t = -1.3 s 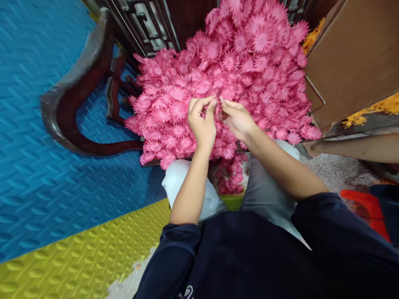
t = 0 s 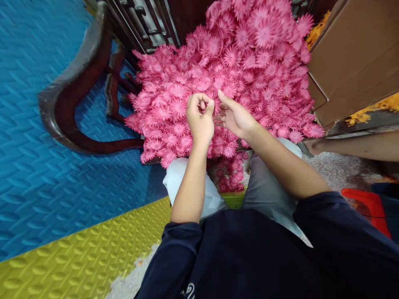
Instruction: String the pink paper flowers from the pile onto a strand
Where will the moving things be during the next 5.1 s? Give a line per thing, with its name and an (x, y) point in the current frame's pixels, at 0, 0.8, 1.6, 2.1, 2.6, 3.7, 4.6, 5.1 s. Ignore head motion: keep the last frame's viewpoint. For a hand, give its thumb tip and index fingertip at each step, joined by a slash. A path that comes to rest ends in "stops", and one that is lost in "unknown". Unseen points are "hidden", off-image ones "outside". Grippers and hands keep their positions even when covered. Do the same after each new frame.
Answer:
stack of pink paper flowers: (216, 105) (220, 103) (216, 103) (222, 101) (219, 104) (214, 122) (219, 115) (218, 112)
left hand: (213, 96)/(210, 104) (217, 100)/(214, 98) (217, 100)/(214, 99) (225, 106)/(221, 102) (213, 102)/(216, 103) (211, 123)/(211, 121) (216, 115)/(215, 113) (214, 111)/(214, 115)
right hand: (220, 86)/(214, 106) (223, 85)/(213, 103) (217, 92)/(214, 100) (224, 92)/(223, 101) (224, 95)/(223, 99) (212, 115)/(215, 121) (218, 115)/(222, 119) (215, 111)/(221, 116)

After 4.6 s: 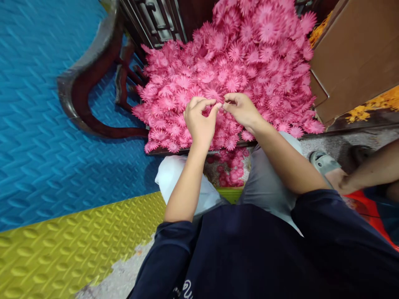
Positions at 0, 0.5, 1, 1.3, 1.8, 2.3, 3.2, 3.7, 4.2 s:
stack of pink paper flowers: (221, 105) (220, 102) (220, 96) (217, 91) (231, 90) (223, 100) (221, 97) (224, 85) (229, 90)
left hand: (218, 104)/(217, 102) (217, 100)/(217, 104) (218, 92)/(215, 101) (213, 90)/(208, 98) (179, 96)/(181, 103) (218, 98)/(217, 102) (216, 100)/(215, 101) (204, 89)/(196, 107) (185, 89)/(187, 93)
right hand: (220, 105)/(224, 109) (218, 99)/(223, 105) (219, 93)/(225, 103) (221, 94)/(226, 97) (232, 94)/(234, 95) (224, 98)/(223, 99) (220, 92)/(221, 101) (226, 90)/(224, 95) (234, 88)/(231, 92)

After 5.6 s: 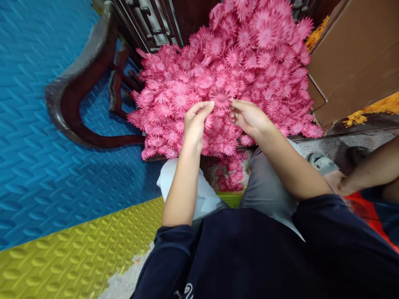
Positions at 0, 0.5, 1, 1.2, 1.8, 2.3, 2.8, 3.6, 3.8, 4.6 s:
left hand: (215, 102)/(213, 104) (218, 109)/(220, 107) (210, 104)/(210, 106) (197, 99)/(197, 103) (222, 105)/(219, 105) (218, 111)/(221, 109) (223, 110)/(223, 108) (218, 111)/(222, 107) (220, 110)/(221, 108) (222, 106)/(220, 106)
right hand: (227, 100)/(225, 102) (220, 101)/(221, 105) (232, 98)/(230, 99) (230, 98)/(229, 97) (223, 101)/(223, 102) (221, 97)/(221, 106) (223, 100)/(222, 104) (222, 98)/(221, 103) (221, 102)/(221, 105) (218, 101)/(221, 109)

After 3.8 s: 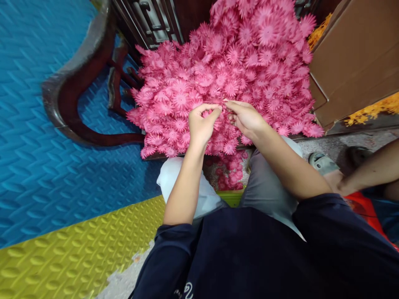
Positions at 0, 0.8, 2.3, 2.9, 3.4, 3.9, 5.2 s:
left hand: (220, 109)/(222, 106) (222, 104)/(220, 104) (217, 101)/(212, 104) (222, 104)/(222, 105) (213, 105)/(216, 104) (210, 106)/(212, 107) (214, 109)/(216, 110)

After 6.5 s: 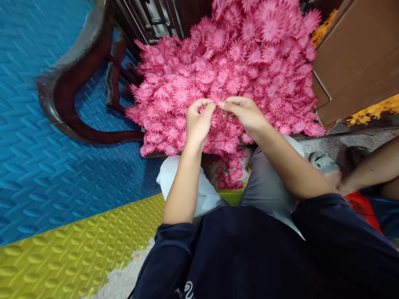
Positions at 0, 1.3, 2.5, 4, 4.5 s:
left hand: (213, 105)/(216, 108) (211, 105)/(213, 107) (216, 103)/(219, 103) (219, 97)/(217, 104) (218, 104)/(221, 100)
right hand: (215, 100)/(221, 110) (218, 101)/(221, 106) (221, 97)/(222, 104) (220, 95)/(225, 101) (221, 92)/(222, 104)

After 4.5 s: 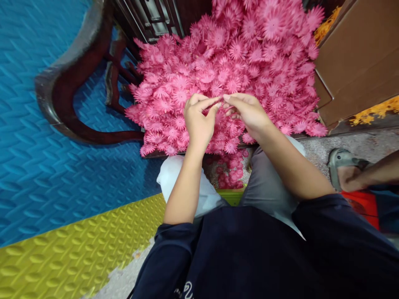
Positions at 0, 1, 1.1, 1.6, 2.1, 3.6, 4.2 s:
right hand: (222, 91)/(223, 104) (221, 102)/(224, 104) (220, 102)/(223, 105) (220, 101)/(222, 105) (224, 100)/(226, 103) (228, 97)/(230, 100) (229, 98)/(230, 99)

